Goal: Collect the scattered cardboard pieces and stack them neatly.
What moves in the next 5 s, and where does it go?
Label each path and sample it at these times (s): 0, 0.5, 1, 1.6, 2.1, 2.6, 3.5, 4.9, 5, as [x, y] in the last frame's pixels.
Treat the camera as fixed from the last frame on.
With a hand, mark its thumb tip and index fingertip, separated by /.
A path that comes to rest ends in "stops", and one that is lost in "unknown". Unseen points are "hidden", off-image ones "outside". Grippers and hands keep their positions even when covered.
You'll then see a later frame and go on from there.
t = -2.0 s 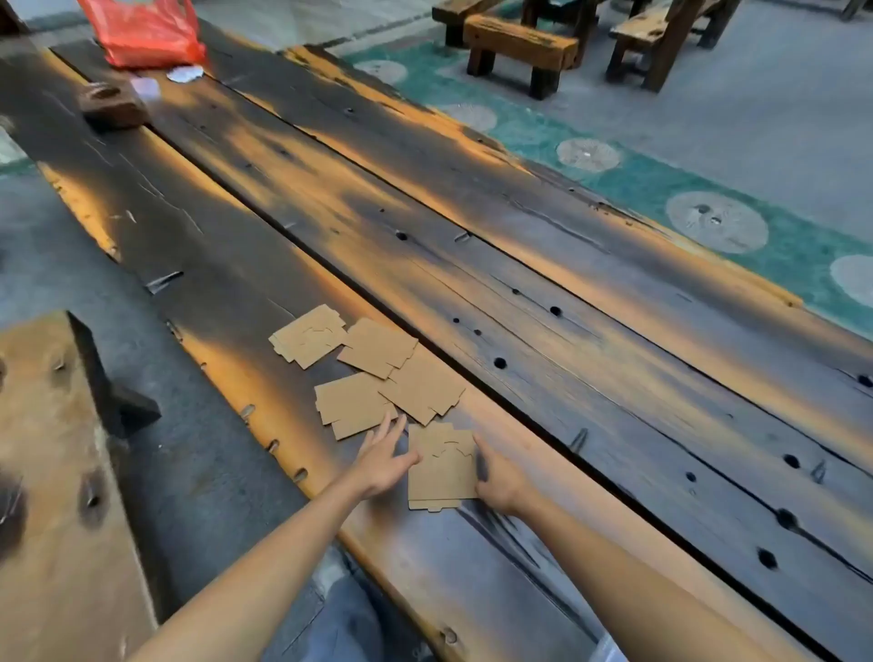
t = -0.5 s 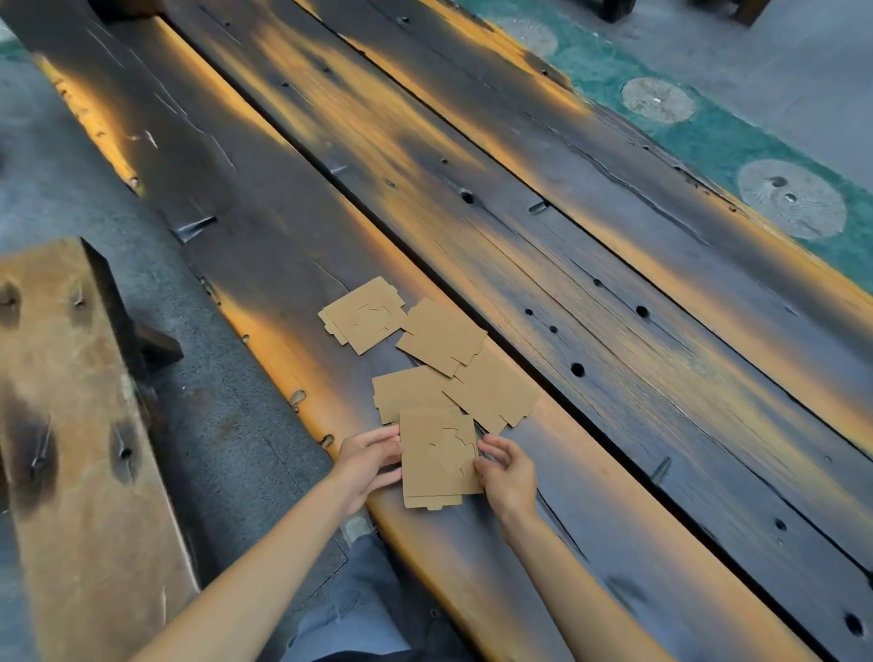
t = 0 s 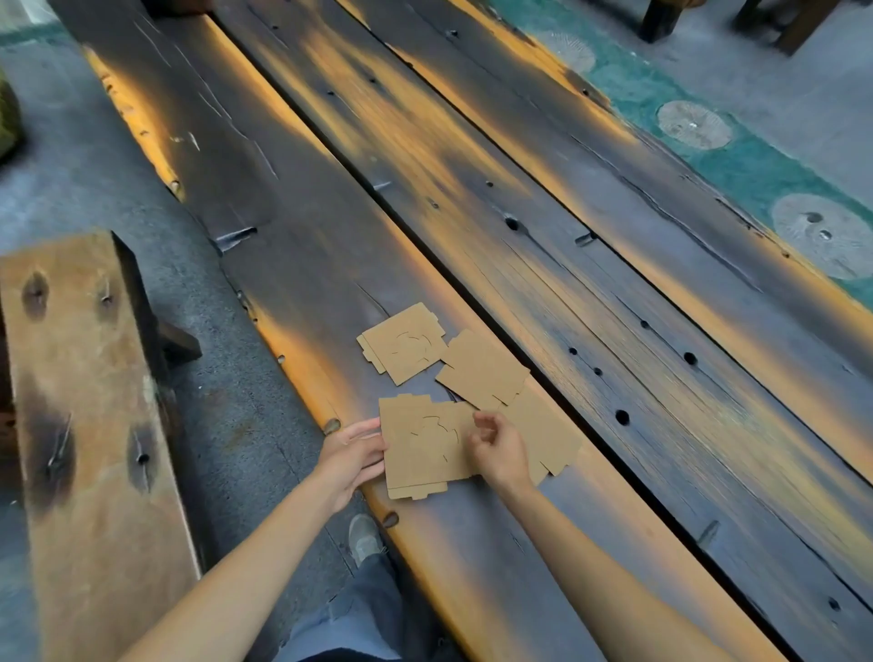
brown cardboard piece: [424, 446] [381, 395] [378, 374] [384, 367] [381, 381] [395, 402] hidden hidden hidden
brown cardboard piece: [482, 370] [475, 367] [474, 360] [503, 335] [426, 372] [411, 393] [369, 380] stops
brown cardboard piece: [402, 343] [402, 343] [402, 343] [402, 343] [402, 343] [402, 343] [405, 337] [411, 380] [411, 386]
left hand: [389, 446]/[388, 424] [350, 397]/[347, 379] [351, 374]/[347, 357] [356, 368]/[359, 352] [380, 384]/[385, 366] [380, 387]/[390, 374] [343, 381]/[351, 365] [352, 376]/[365, 359] [358, 380]/[372, 364]
right hand: [475, 437]/[473, 420] [455, 398]/[486, 358] [456, 384]/[479, 354] [528, 329]/[523, 337] [468, 361]/[449, 371] [451, 383]/[435, 388] [431, 340]/[442, 339] [425, 349]/[430, 324] [427, 355]/[432, 330]

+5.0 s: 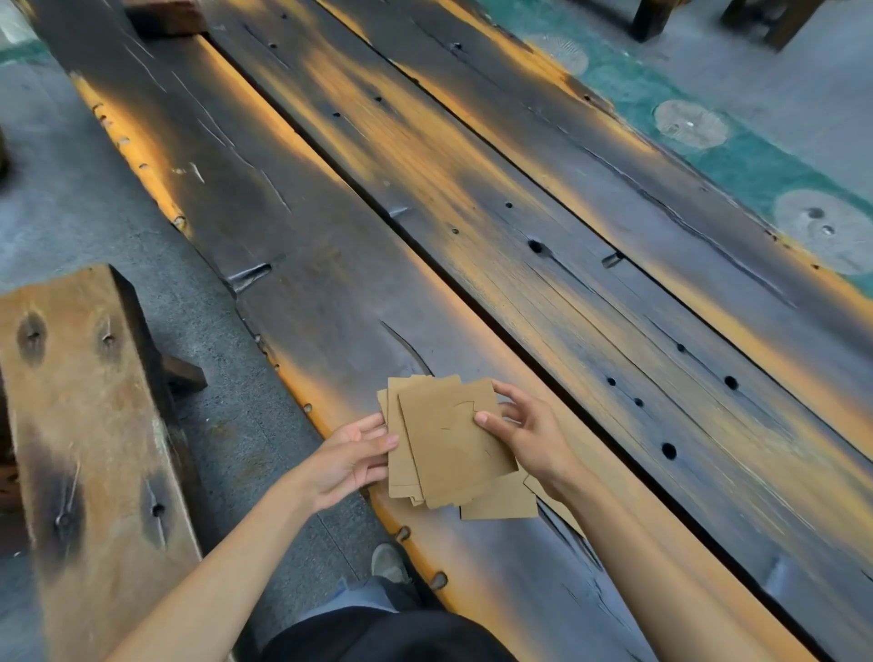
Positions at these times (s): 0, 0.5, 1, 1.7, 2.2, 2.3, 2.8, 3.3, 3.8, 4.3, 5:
brown cardboard piece: [456, 440] [453, 484] [405, 476] [391, 478] [394, 460] [395, 462] hidden hidden hidden hidden hidden
brown cardboard piece: [501, 497] [494, 486] [487, 476] [480, 455] [484, 433] [468, 435] [442, 463] [448, 478] [442, 481] [449, 477] [460, 474]
brown cardboard piece: [567, 494] [567, 494] [567, 494] [567, 494] [567, 494] [567, 494] [567, 494] [567, 494] [572, 475] [572, 466] [563, 450]
left hand: [403, 442]/[413, 417] [418, 483]/[426, 454] [371, 483]/[378, 457] [357, 489]/[364, 463] [365, 467]/[369, 441] [378, 466]/[381, 438] [402, 475]/[405, 440] [414, 485]/[420, 458] [409, 487]/[413, 461] [417, 480]/[425, 457] [428, 476]/[434, 451]
right hand: [476, 411]/[478, 381] [474, 453]/[483, 436] [480, 536]/[488, 452] [468, 488]/[471, 452] [518, 424]/[510, 422] [504, 434]/[502, 426] [477, 456]/[476, 449] [496, 468]/[497, 474] [546, 516]/[577, 456] [551, 497]/[574, 463] [609, 454]/[591, 453]

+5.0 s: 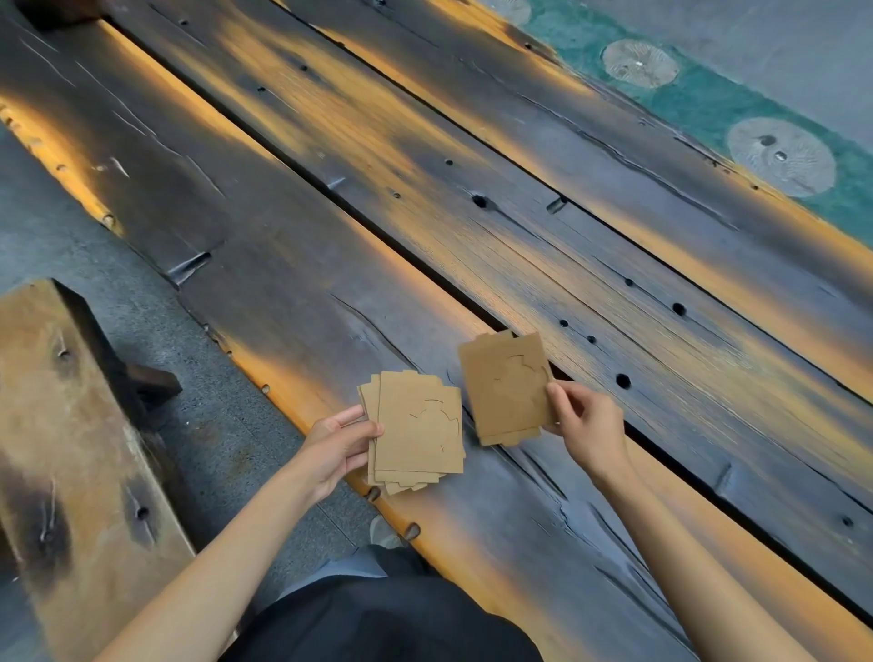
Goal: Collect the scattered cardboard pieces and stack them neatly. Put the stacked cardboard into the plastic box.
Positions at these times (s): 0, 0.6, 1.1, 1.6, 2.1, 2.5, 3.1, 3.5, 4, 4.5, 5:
brown cardboard piece: [506, 388] [436, 439] [430, 447] [516, 496] [663, 607] outside outside outside outside outside outside
left hand: [384, 433]/[389, 410] [396, 439]/[406, 414] [394, 440]/[402, 417] [462, 469]/[472, 452] [586, 535]/[587, 510] outside outside outside outside outside outside
right hand: [553, 386]/[537, 388] [488, 424]/[483, 449] [476, 450]/[486, 437] [525, 515]/[534, 496] [657, 616]/[660, 586] outside outside outside outside outside outside

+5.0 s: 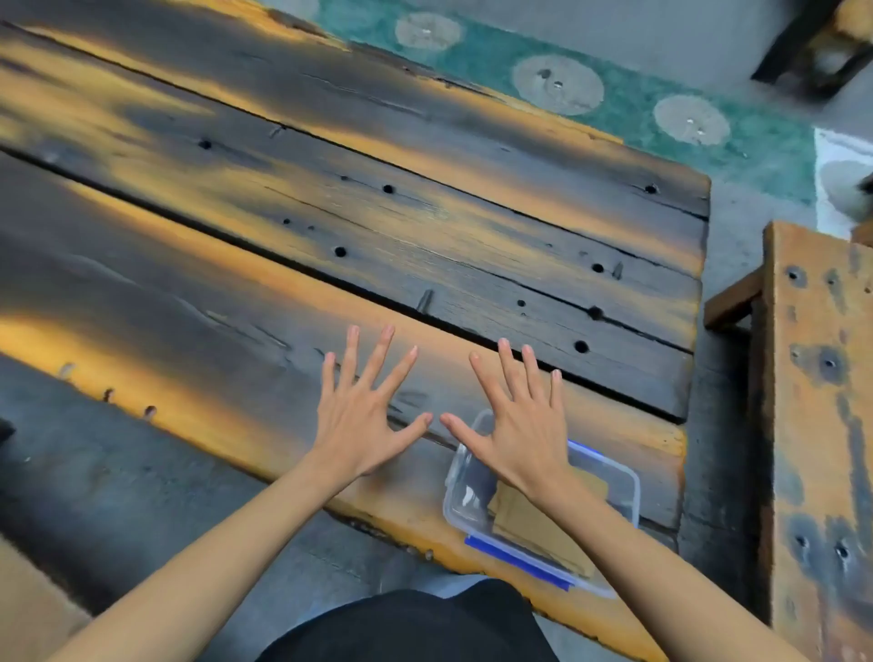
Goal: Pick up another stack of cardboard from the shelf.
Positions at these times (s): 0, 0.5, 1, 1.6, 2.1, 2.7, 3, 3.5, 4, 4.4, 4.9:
left hand: [430, 415]/[412, 347] [249, 527]/[183, 461] outside unknown
right hand: [446, 412]/[477, 352] [247, 538]/[267, 423] outside unknown

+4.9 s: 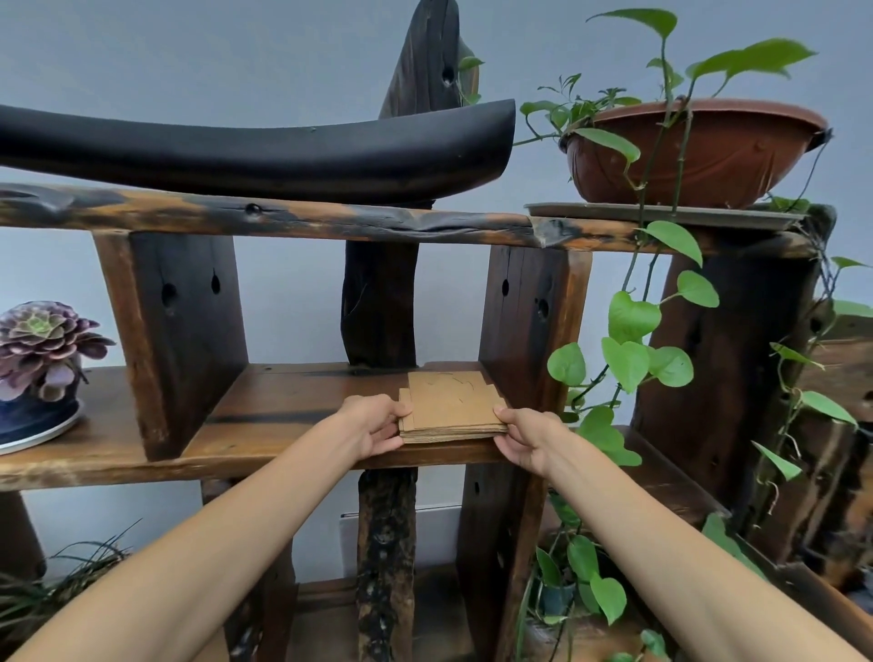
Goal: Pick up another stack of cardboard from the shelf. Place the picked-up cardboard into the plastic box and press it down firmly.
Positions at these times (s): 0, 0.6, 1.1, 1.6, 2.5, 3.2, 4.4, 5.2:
stack of brown cardboard: [452, 405] [460, 446] [478, 572] outside outside hidden hidden hidden
left hand: [411, 416]/[404, 412] [410, 451]/[412, 440] [421, 568]/[428, 526] outside outside unknown
right hand: [491, 413]/[501, 415] [509, 476]/[507, 468] [533, 614]/[534, 592] outside unknown

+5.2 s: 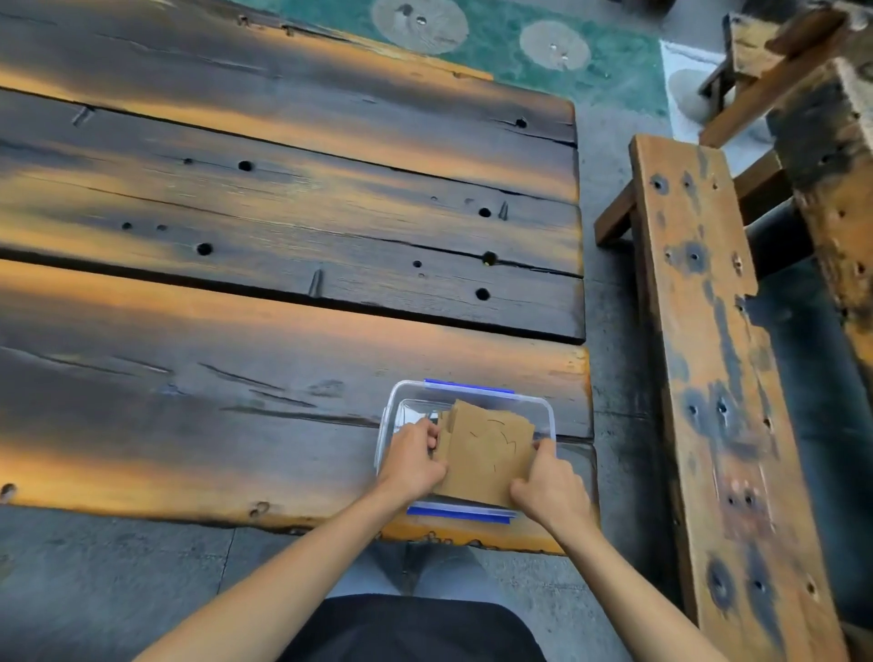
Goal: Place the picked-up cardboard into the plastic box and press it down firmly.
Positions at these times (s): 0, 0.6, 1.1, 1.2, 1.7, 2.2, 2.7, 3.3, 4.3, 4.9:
stack of brown cardboard: [484, 455] [481, 455] [487, 465] [488, 467] [489, 471] [491, 471] [490, 472] [491, 473] [492, 470] [497, 453]
left hand: [442, 462]/[441, 441] [468, 455]/[441, 442] [477, 475]/[439, 441] [477, 479]/[443, 445] [478, 484]/[448, 463] [486, 487]/[440, 430] [485, 476]/[438, 437] [494, 460]/[446, 431] [494, 457]/[464, 440] [489, 455]/[448, 436]
right hand: [527, 483]/[536, 452] [471, 435]/[481, 400] [467, 464]/[457, 408] [472, 468]/[458, 412] [472, 473]/[466, 430] [478, 475]/[464, 415] [480, 472]/[467, 414] [490, 487]/[469, 418] [485, 481]/[477, 438] [491, 463]/[479, 427]

